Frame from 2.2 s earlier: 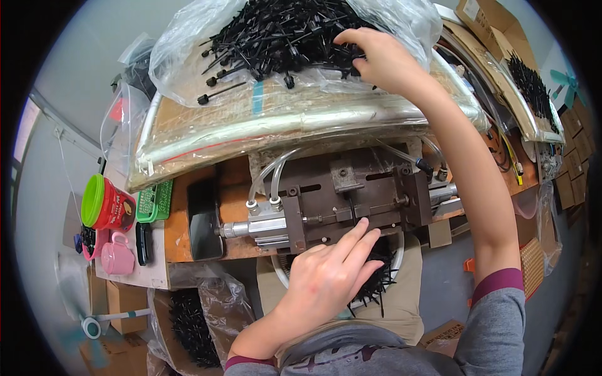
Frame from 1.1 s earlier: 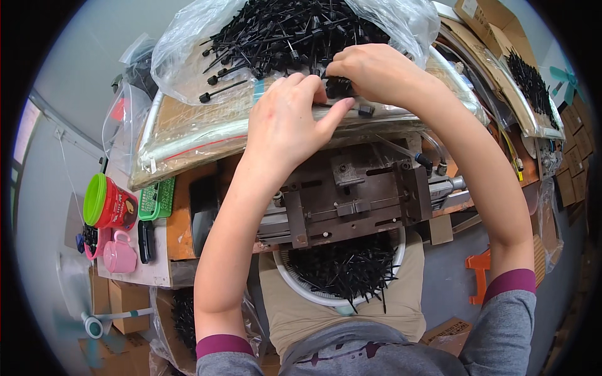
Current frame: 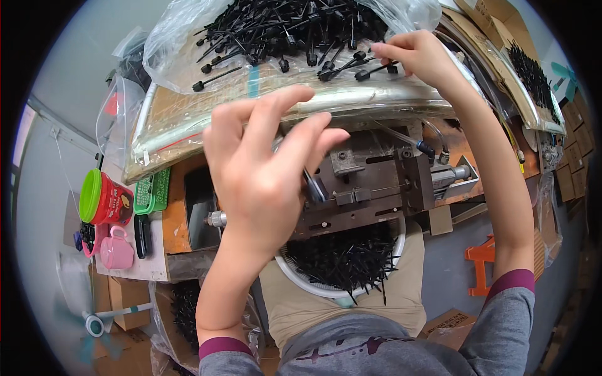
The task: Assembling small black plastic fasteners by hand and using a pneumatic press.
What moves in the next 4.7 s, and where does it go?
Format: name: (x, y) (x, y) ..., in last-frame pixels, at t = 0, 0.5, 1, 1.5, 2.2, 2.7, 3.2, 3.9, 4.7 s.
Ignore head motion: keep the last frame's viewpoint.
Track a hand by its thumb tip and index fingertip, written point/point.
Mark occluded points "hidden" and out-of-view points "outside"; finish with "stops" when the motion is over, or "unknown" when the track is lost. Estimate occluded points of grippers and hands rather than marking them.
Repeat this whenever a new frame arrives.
black plastic fastener: (374, 70) (366, 129) (354, 192) (352, 187) hidden hidden hidden hidden hidden
black plastic fastener: (337, 70) (337, 70) (339, 68) (306, 77) (352, 190) (359, 210) hidden hidden hidden
black plastic fastener: hidden (365, 68) (365, 68) (365, 68) (378, 80) (384, 185) (352, 184) hidden hidden
black plastic fastener: hidden hidden hidden hidden (352, 70) (352, 70) (364, 65) (353, 192) hidden
black plastic fastener: hidden hidden hidden hidden hidden (379, 60) (379, 60) (371, 50) (354, 193)
left hand: (325, 132)/(319, 114) (338, 187)/(345, 140) (334, 77)/(333, 63) (319, 68)/(313, 69) (358, 241)/(359, 226) (360, 144)/(355, 132) (353, 67)/(346, 64) (363, 245)/(358, 231) (332, 57)/(317, 51)
right hand: (373, 49)/(383, 55) (360, 235)/(352, 201) (366, 245)/(364, 231) (364, 240)/(363, 226) (366, 75)/(363, 62) (392, 226)/(395, 209) (367, 238)/(372, 235) (381, 61)/(379, 51) (374, 242)/(371, 231)

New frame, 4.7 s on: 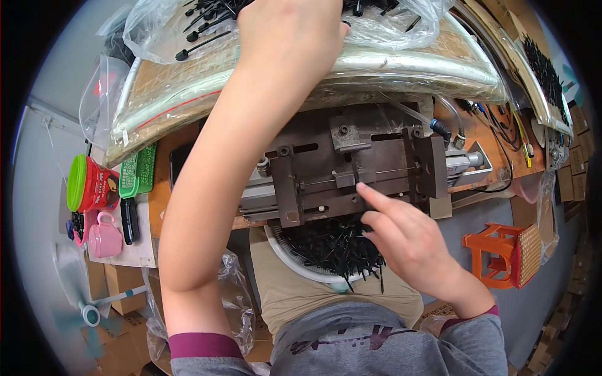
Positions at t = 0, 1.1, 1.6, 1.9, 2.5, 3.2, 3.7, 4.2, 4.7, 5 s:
black plastic fastener: hidden (335, 208) (305, 174) (351, 171) (355, 164) hidden hidden hidden hidden hidden
black plastic fastener: hidden hidden hidden hidden (314, 29) (384, 91) (353, 168) (356, 164) hidden hidden
bunch of black plastic fasteners: hidden hidden hidden hidden hidden hidden (357, 29) (396, 9) (417, 95) (431, 161)
black plastic fastener: hidden hidden hidden hidden hidden hidden hidden hidden (387, 91) (363, 181)
left hand: (336, 20)/(318, 13) (302, 202)/(330, 175) (325, 244)/(329, 206) (355, 237)/(360, 212) (361, 227)/(360, 211) (372, 166)/(372, 128) (363, 229)/(362, 214) (362, 225)/(361, 211) (372, 206)/(369, 173) (362, 236)/(366, 215)
right hand: (376, 230)/(374, 219) (374, 233)/(374, 219) (368, 224)/(366, 208) (263, 12)/outside (318, 26)/(317, 14) (361, 111)/(338, 146) (381, 37)/(358, 17) (386, 25)/(385, 10) (377, 93)/(372, 101) (399, 153)/(395, 156)

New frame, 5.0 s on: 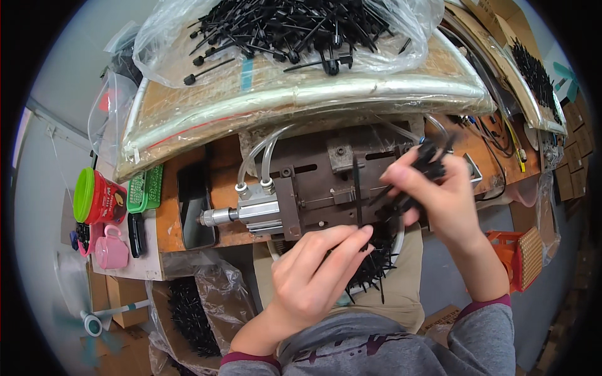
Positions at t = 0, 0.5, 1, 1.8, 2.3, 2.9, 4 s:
bunch of black plastic fasteners: (420, 176) (442, 184) (410, 198) (430, 227) (427, 228) (392, 235) (395, 198)
black plastic fastener: (358, 197) (351, 185) hidden hidden hidden hidden hidden
black plastic fastener: hidden hidden (384, 245) (351, 188) (351, 193) (354, 201) hidden
left hand: (360, 248)/(362, 229) (359, 242)/(359, 223) (386, 275)/(381, 249) (364, 242)/(363, 223) (358, 251)/(363, 230) (392, 266)/(385, 244) (374, 254)/(378, 228)
right hand: (390, 170)/(387, 173) (430, 171)/(417, 187) (402, 180)/(386, 204) (414, 207)/(411, 179) (398, 210)/(404, 194) (381, 233)/(371, 200) (383, 199)/(379, 209)

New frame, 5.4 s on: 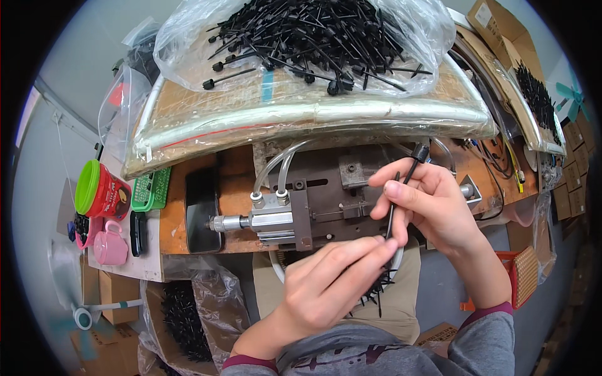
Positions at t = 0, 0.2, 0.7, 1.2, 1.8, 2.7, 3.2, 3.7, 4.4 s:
black plastic fastener: (391, 214) (380, 228) (360, 201) hidden hidden hidden hidden hidden hidden
black plastic fastener: (414, 164) (411, 170) (440, 208) (359, 208) (363, 211) hidden hidden hidden hidden
black plastic fastener: hidden hidden (335, 89) (346, 82) (313, 112) hidden hidden hidden hidden
black plastic fastener: hidden hidden hidden hidden hidden (379, 176) (356, 198) hidden hidden
black plastic fastener: hidden hidden hidden hidden (330, 86) (330, 86) (333, 93) (357, 204) (365, 214)
black plastic fastener: hidden hidden hidden hidden hidden (366, 78) (366, 78) (361, 77) (412, 147)
left hand: (377, 263)/(389, 240) (366, 275)/(379, 255) (358, 255)/(363, 237) (358, 96)/(339, 76) (321, 131)/(319, 108) (368, 240)/(363, 222) (345, 101)/(335, 86) (364, 263)/(363, 248) (368, 121)/(374, 108)
right hand: (388, 185)/(369, 184) (393, 181)/(373, 174) (452, 214)/(430, 195) (373, 259)/(375, 249) (376, 154)/(383, 138) (385, 218)/(387, 199) (370, 255)/(370, 244) (347, 86)/(362, 70) (404, 189)/(409, 169)

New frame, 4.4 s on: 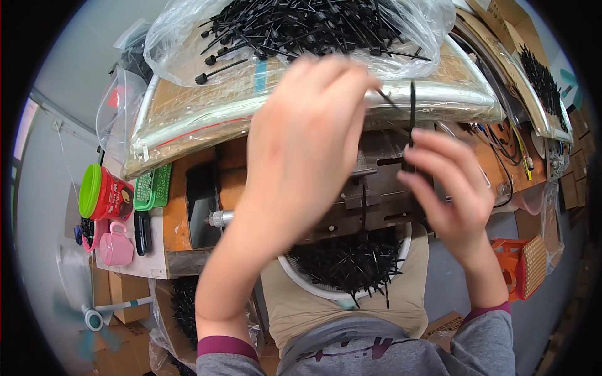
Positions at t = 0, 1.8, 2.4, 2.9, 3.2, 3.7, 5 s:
black plastic fastener: (386, 98) (358, 184) hidden hidden hidden hidden hidden
bunch of black plastic fasteners: hidden (345, 27) (412, 56) (457, 154) (454, 199) (399, 210) hidden
black plastic fastener: hidden hidden hidden (352, 205) (359, 192) (362, 207) hidden
left hand: (362, 106)/(367, 92) (365, 245)/(363, 232) (354, 176)/(339, 103) (374, 260)/(366, 240) (377, 243)/(367, 230) (393, 275)/(394, 251) (323, 87)/(294, 83)
right hand: (405, 177)/(409, 155) (331, 42)/(337, 23) (403, 33)/(383, 39) (447, 152)/(442, 134) (438, 193)/(433, 177) (389, 250)/(381, 216) (372, 249)/(371, 236)

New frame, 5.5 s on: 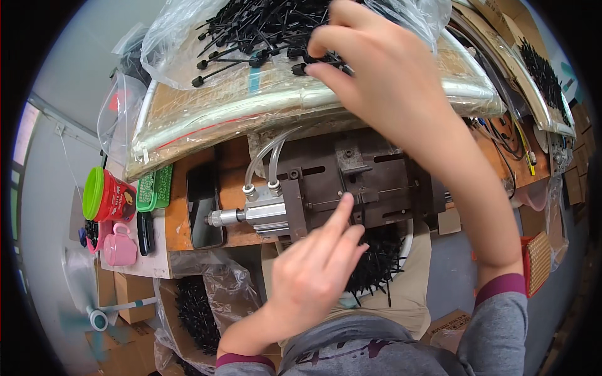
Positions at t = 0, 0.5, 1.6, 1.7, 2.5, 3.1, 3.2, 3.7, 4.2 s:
black plastic fastener: (343, 183) (360, 187) hidden hidden hidden hidden hidden hidden hidden
black plastic fastener: (338, 79) (338, 79) (349, 193) (350, 194) hidden hidden hidden hidden hidden
black plastic fastener: hidden hidden (377, 83) (377, 83) (428, 97) (406, 238) (392, 222) (358, 188) hidden
black plastic fastener: hidden hidden hidden hidden hidden hidden (331, 155) (337, 212) (354, 194)
left hand: (357, 250)/(353, 230) (366, 243)/(363, 229) (356, 257)/(358, 232) (359, 258)/(362, 236) (358, 194)/(367, 170) (328, 177)/(330, 164) (328, 179)/(332, 161) (346, 257)/(339, 231) (363, 254)/(362, 239)
right hand: (317, 68)/(326, 53) (373, 74)/(362, 52) (378, 127)/(381, 104) (381, 101)/(383, 81) (432, 104)/(423, 84) (386, 258)/(399, 220) (376, 261)/(385, 236) (373, 248)/(369, 231) (382, 67)/(385, 54)

